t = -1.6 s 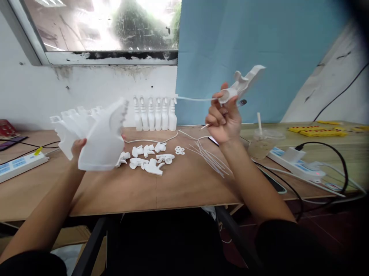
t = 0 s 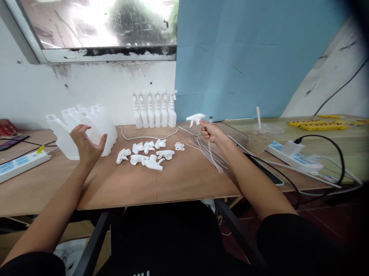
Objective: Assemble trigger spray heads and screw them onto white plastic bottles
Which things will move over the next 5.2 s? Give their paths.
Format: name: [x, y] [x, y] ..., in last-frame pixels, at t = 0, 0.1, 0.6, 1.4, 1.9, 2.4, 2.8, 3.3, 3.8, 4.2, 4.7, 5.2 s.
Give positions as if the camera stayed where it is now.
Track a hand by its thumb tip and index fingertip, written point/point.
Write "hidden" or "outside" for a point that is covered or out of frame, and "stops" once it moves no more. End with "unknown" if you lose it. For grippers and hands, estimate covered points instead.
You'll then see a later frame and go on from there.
white trigger spray head: [196, 119] [198, 119] [198, 120] [144, 142] [145, 144] [145, 145] [147, 148] [147, 148] [148, 149] [148, 148] [147, 146] [139, 143]
small dark-handled screwdriver: [210, 120] [211, 120] [208, 122] [182, 147] [171, 153] [168, 162] [179, 148] [175, 150] [169, 158] [169, 155] [174, 153] [187, 137]
left hand: [107, 136]/[93, 126] [116, 141]/[107, 132] [157, 147]/[157, 142] [143, 135]/[146, 143] [146, 136]/[147, 146] [150, 138]/[147, 146] [150, 139]/[146, 151] [150, 141]/[147, 152] [150, 140]/[152, 150] [150, 141]/[153, 149] [149, 140]/[149, 149] [145, 142]/[141, 143]
right hand: [198, 120]/[204, 125] [199, 121]/[205, 125] [200, 121]/[199, 122] [168, 144]/[168, 146] [164, 152]/[156, 146] [162, 160]/[157, 158] [169, 148]/[164, 154] [165, 150]/[162, 157] [163, 158]/[154, 157] [162, 155]/[153, 151] [166, 151]/[156, 149] [178, 135]/[177, 140]

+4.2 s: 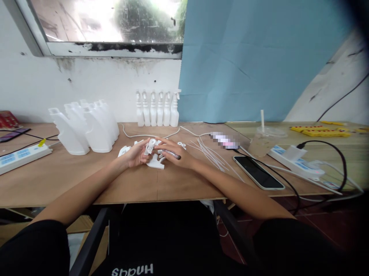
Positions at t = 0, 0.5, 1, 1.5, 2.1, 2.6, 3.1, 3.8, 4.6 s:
white trigger spray head: [150, 146] [149, 144] [141, 141] [139, 145] hidden hidden hidden hidden hidden
small dark-handled screwdriver: [171, 154] [176, 152] [189, 136] [191, 133] [189, 131] [189, 130] [192, 130] [195, 105] hidden
white plastic bottle: [140, 116] [140, 116] [140, 116] [140, 116] [140, 116] [140, 116] [138, 112] [166, 148] [163, 159]
white trigger spray head: [138, 96] [138, 96] [138, 96] [138, 96] [138, 96] [138, 96] [136, 93] [177, 97] [191, 111]
left hand: [152, 139]/[155, 147] [151, 138]/[150, 147] [146, 140]/[143, 140] [146, 133]/[144, 135] [147, 102]/[139, 90] [144, 104]/[136, 92] [144, 99]/[137, 91] [170, 100]/[166, 89] [148, 153]/[163, 148]
right hand: [164, 153]/[154, 149] [168, 150]/[158, 147] [180, 134]/[179, 139] [182, 129]/[182, 138] [180, 128]/[180, 138] [181, 127]/[180, 137] [181, 126]/[181, 137] [178, 95]/[169, 108] [191, 112]/[181, 120]

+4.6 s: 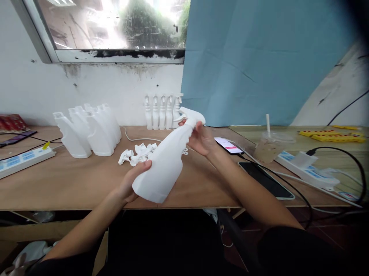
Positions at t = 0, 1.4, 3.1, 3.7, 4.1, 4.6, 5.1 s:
small dark-handled screwdriver: hidden hidden [197, 146] [200, 146] [207, 158] [209, 148] [179, 148]
white plastic bottle: [163, 166] hidden [68, 150] stops
white trigger spray head: [192, 117] [196, 121] [189, 121] [192, 121] [195, 134] [199, 128] [166, 124]
thin translucent dip tube: hidden [204, 161] [195, 150] [197, 156] [202, 173] [215, 166] hidden
right hand: [192, 116]/[182, 125] [200, 122]/[204, 129] [193, 145]/[191, 135] [194, 140]/[191, 137] [198, 150]/[195, 146] [201, 144]/[200, 140] [171, 146]/[168, 138]

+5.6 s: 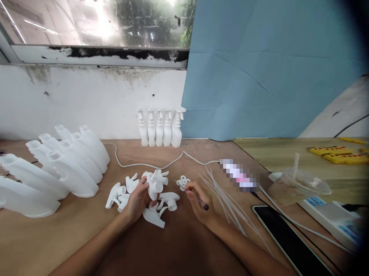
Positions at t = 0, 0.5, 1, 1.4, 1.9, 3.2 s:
small dark-handled screwdriver: [199, 201] [185, 203] [193, 201] [183, 208] [191, 206] [200, 192]
left hand: [152, 182]/[153, 181] [155, 183]/[153, 179] [161, 188]/[158, 182] [154, 181]/[152, 189] [157, 184]/[152, 176] [146, 137]/[140, 133]
right hand: [188, 193]/[186, 193] [180, 203]/[175, 199] [184, 197]/[185, 204] [177, 207]/[172, 202] [185, 202]/[173, 199] [192, 185]/[188, 188]

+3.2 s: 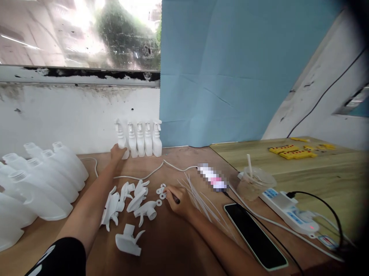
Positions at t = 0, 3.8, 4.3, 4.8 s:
small dark-handled screwdriver: [174, 197] [193, 193] stops
white plastic bottle: [7, 232] [7, 232] outside outside
white trigger spray head: [119, 127] [180, 182] [178, 183] [182, 181]
left hand: [126, 148]/[121, 145] [62, 207]/[11, 208] [12, 238]/outside [27, 221]/[1, 231]
right hand: [167, 191]/[163, 195] [182, 185]/[175, 185] stops

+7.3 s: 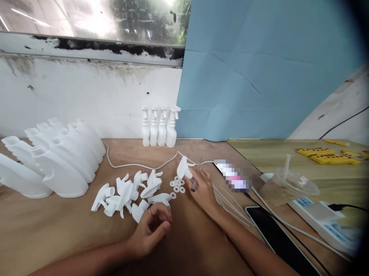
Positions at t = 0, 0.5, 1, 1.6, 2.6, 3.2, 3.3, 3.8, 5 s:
small dark-handled screwdriver: [195, 180] [183, 206] [189, 218] [187, 215] [194, 206] [183, 216] [176, 217] [196, 206] [194, 209]
white trigger spray head: [184, 168] [162, 195] [155, 189] [155, 185] [158, 193] [155, 194] [156, 193] [148, 170] [154, 177]
left hand: [168, 222]/[169, 219] [162, 189]/[164, 193] [153, 179]/[159, 184] [159, 181]/[160, 188] [166, 191]/[162, 193] [158, 182]/[158, 189] [158, 182]/[158, 188] [155, 173]/[153, 169] [150, 180]/[149, 184]
right hand: [185, 178]/[184, 168] [172, 211]/[168, 189] [182, 217]/[175, 205] [180, 209]/[173, 205] [186, 197]/[184, 205] [173, 214]/[164, 204] [168, 213]/[159, 209] [188, 197]/[179, 190] [186, 198]/[180, 194]

